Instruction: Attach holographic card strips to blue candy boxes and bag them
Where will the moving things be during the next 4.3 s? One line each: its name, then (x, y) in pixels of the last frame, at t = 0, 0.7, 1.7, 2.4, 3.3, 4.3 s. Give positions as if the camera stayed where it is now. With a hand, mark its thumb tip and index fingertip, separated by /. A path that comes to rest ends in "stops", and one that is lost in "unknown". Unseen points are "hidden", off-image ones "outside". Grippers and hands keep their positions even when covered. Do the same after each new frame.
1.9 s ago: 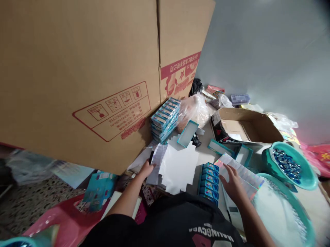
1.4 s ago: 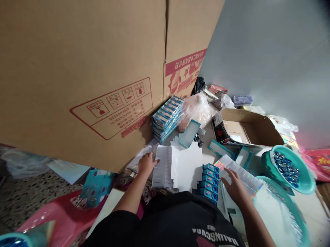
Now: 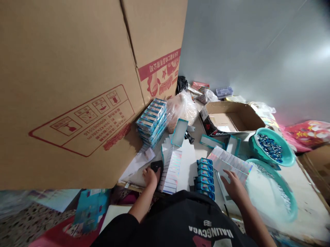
partly peeled holographic strip sheet: (230, 165) (230, 165) (236, 167) (295, 192) (305, 195) (327, 230)
black phone: (157, 169) (170, 177) hidden hidden hidden hidden
left hand: (159, 167)/(152, 164) (157, 168)/(154, 165) (246, 208)/(246, 196) (261, 185)/(229, 164) (300, 214)/(252, 173) (308, 215)/(311, 210)
right hand: (222, 176)/(222, 171) (219, 176)/(218, 176) (249, 165)/(250, 164) outside (327, 195)/(321, 179) (328, 203)/(317, 207)

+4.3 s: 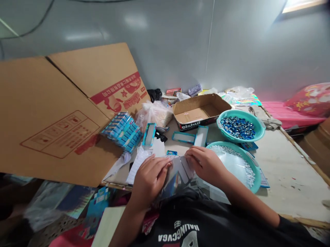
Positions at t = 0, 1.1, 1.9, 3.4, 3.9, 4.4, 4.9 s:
partly peeled holographic strip sheet: (178, 175) (174, 170) hidden (178, 156) (178, 156) (190, 152) (205, 163)
bagged pack of blue candy boxes: (118, 127) (118, 127) (116, 126) (106, 176) (112, 166) (113, 164) (113, 164)
left hand: (167, 166)/(173, 162) (170, 169)/(174, 158) (118, 132)/(98, 135) (101, 188)/(88, 183) (105, 175)/(105, 177) (119, 174)/(120, 175) (162, 164)/(165, 158)

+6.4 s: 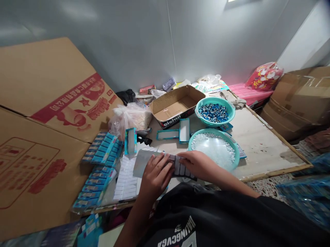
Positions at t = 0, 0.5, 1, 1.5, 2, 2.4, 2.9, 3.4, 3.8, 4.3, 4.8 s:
partly peeled holographic strip sheet: (166, 165) (195, 144) (207, 150) (206, 152) stops
small holographic strip: hidden (161, 175) (151, 172) (149, 178) (143, 186) (142, 191) (136, 177) (125, 184) (151, 182) (156, 189) (162, 186)
left hand: (170, 170)/(173, 164) (163, 178)/(162, 178) (152, 178)/(150, 182) (150, 194)/(149, 197) (138, 195)/(138, 197) (134, 195)/(135, 197) (130, 187)/(125, 192) (121, 183)/(116, 185) (149, 179)/(146, 183) (154, 179)/(153, 185) (158, 182)/(157, 186)
right hand: (180, 160)/(176, 164) (208, 145)/(205, 146) (195, 147)/(194, 142) (143, 178)/(149, 179) (140, 177)/(145, 183) (140, 187)/(139, 185) (141, 164)/(146, 160) (174, 143)/(178, 143) (172, 179)/(164, 181) (163, 192)/(161, 186) (166, 187)/(163, 189)

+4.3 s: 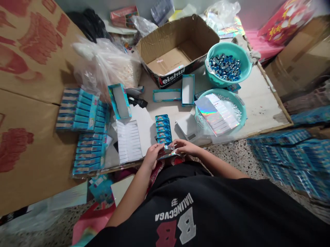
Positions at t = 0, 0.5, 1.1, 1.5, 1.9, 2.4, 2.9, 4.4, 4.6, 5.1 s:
partly peeled holographic strip sheet: (217, 114) (217, 114) (217, 114) (217, 114) (217, 114) (217, 114) (217, 114) (217, 111) (216, 112) (191, 117)
small holographic strip: (167, 151) (170, 148) (168, 148) (161, 148) (164, 142) (167, 141) (166, 142) (166, 146) stops
left hand: (166, 143)/(163, 148) (166, 145)/(165, 148) (166, 144)/(161, 146) (163, 145)/(160, 150) (169, 140)/(171, 132) (169, 141)/(172, 139) (165, 139)/(165, 140) (165, 143)/(158, 150) (173, 141)/(166, 147) (200, 122)/(205, 111)
right hand: (176, 153)/(172, 148) (175, 148)/(172, 150) (173, 148)/(173, 150) (176, 141)/(175, 143) (169, 138)/(163, 127) (169, 140)/(163, 128) (169, 141)/(170, 131) (212, 118)/(224, 109) (213, 117)/(218, 112) (204, 118)/(199, 121)

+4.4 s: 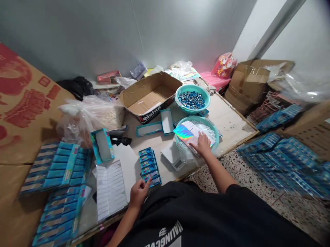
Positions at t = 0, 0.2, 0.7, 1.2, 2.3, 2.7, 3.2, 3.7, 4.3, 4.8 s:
partly peeled holographic strip sheet: (193, 135) (194, 136) (166, 150) (155, 158) (192, 134) (198, 137) stops
small holographic strip: hidden hidden hidden hidden (142, 168) (147, 168) (149, 168) (151, 168) stops
left hand: (150, 180)/(143, 190) (157, 175)/(151, 185) (171, 154)/(172, 143) (152, 174)/(157, 168) (142, 166)/(141, 166) (142, 167)/(140, 168) (146, 166)/(143, 169) (147, 168)/(141, 172) (148, 168)/(140, 170) (137, 174)/(136, 176)
right hand: (190, 143)/(198, 133) (192, 141)/(195, 136) (176, 148)/(173, 151) (164, 151)/(166, 156) (195, 131)/(195, 127) (150, 169)/(150, 165) (151, 169)/(152, 165) (155, 166)/(159, 164) (154, 164)/(155, 168) (193, 135)/(201, 128)

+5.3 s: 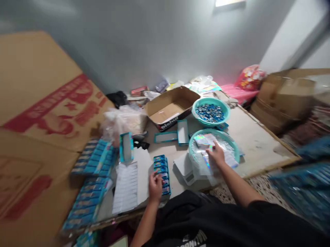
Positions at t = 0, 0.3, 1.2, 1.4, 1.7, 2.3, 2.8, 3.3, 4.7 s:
partly peeled holographic strip sheet: (216, 151) (215, 154) (166, 168) (158, 171) (151, 172) (156, 170) (153, 170) (144, 171) (140, 183)
left hand: (161, 174)/(158, 172) (154, 183)/(156, 180) (158, 175)/(157, 169) (147, 170)/(149, 170) (141, 166)/(149, 160) (139, 171)/(142, 173) (134, 164)/(143, 155) (132, 176)/(134, 178) (98, 167)/(101, 175)
right hand: (207, 149)/(212, 142) (210, 149)/(212, 143) (160, 164)/(158, 169) (161, 166)/(156, 165) (157, 163)/(158, 167) (159, 162)/(154, 164) (155, 165)/(154, 169) (153, 172)/(152, 177) (144, 173)/(144, 177)

